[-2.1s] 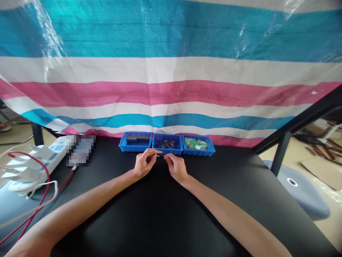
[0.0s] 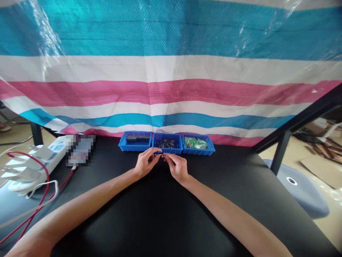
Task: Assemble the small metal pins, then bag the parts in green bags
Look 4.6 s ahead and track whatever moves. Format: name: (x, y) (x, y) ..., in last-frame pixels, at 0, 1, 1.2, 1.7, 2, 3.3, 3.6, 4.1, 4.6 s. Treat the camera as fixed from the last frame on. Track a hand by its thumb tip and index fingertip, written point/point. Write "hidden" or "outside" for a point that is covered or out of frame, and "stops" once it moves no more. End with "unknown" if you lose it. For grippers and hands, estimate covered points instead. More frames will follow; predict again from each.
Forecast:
right hand: (167, 157)/(162, 155) (163, 158)/(160, 160) (163, 158)/(161, 160) (165, 158)/(161, 154) (161, 162)/(158, 162) (167, 157)/(164, 160) (165, 159)/(162, 160) (167, 157)/(163, 158) (165, 159)/(161, 160)

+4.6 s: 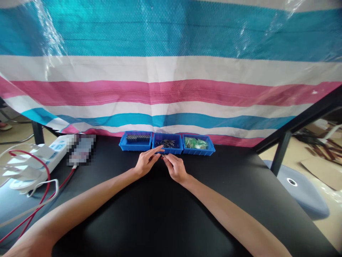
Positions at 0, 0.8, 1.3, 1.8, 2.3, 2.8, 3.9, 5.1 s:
left hand: (159, 155)/(163, 146) (159, 155)/(163, 146) (158, 154)/(162, 149) (154, 152)/(158, 152) (157, 154)/(158, 149) (159, 156)/(161, 152) (158, 153)/(160, 148) (158, 153)/(160, 152)
right hand: (165, 159)/(161, 160) (164, 159)/(163, 164) (164, 159)/(162, 163) (163, 159)/(161, 163) (166, 158)/(161, 154) (164, 158)/(162, 158) (165, 157)/(163, 158) (170, 152)/(170, 155)

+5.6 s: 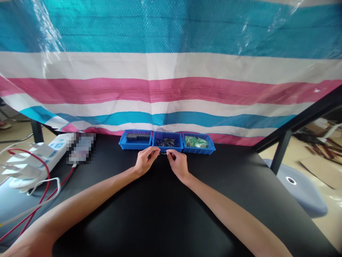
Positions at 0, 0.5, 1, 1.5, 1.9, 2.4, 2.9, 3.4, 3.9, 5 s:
right hand: (168, 152)/(165, 153) (167, 156)/(166, 154) (169, 155)/(167, 155) (168, 154)/(166, 155) (165, 155)/(164, 156) (167, 155)/(166, 157) (167, 156)/(164, 150) (163, 158)/(160, 156) (165, 155)/(163, 157) (166, 156)/(162, 154)

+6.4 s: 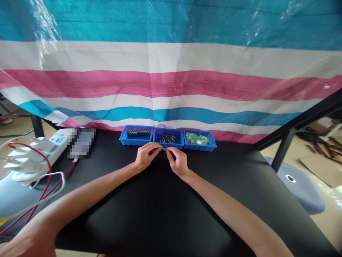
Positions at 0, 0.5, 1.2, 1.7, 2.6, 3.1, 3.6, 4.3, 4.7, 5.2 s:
left hand: (160, 149)/(162, 148) (159, 150)/(161, 150) (158, 150)/(160, 150) (158, 149)/(160, 149) (160, 150)/(162, 148) (156, 147)/(158, 144) (159, 149)/(158, 145) (161, 149)/(160, 148) (160, 149)/(159, 148) (156, 149)/(155, 149)

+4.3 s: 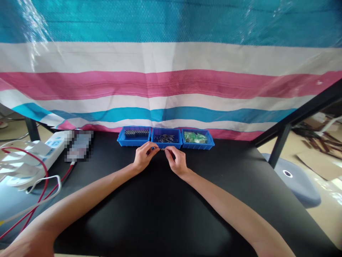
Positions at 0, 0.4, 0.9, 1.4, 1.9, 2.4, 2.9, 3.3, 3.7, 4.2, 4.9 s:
right hand: (167, 151)/(164, 151) (166, 151)/(163, 151) (164, 152)/(162, 154) (165, 151)/(162, 150) (162, 154)/(158, 154) (165, 152)/(163, 153) (169, 148)/(166, 150) (171, 144)/(169, 149) (163, 153)/(160, 149) (167, 152)/(165, 154) (163, 151)/(163, 152)

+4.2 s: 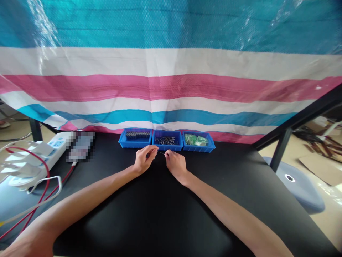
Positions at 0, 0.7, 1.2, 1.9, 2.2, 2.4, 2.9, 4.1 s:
right hand: (168, 154)/(166, 156) (164, 153)/(164, 155) (166, 154)/(163, 151) (161, 158)/(158, 158) (165, 156)/(161, 154) (164, 155)/(161, 155) (163, 156)/(163, 161) (162, 158)/(160, 157)

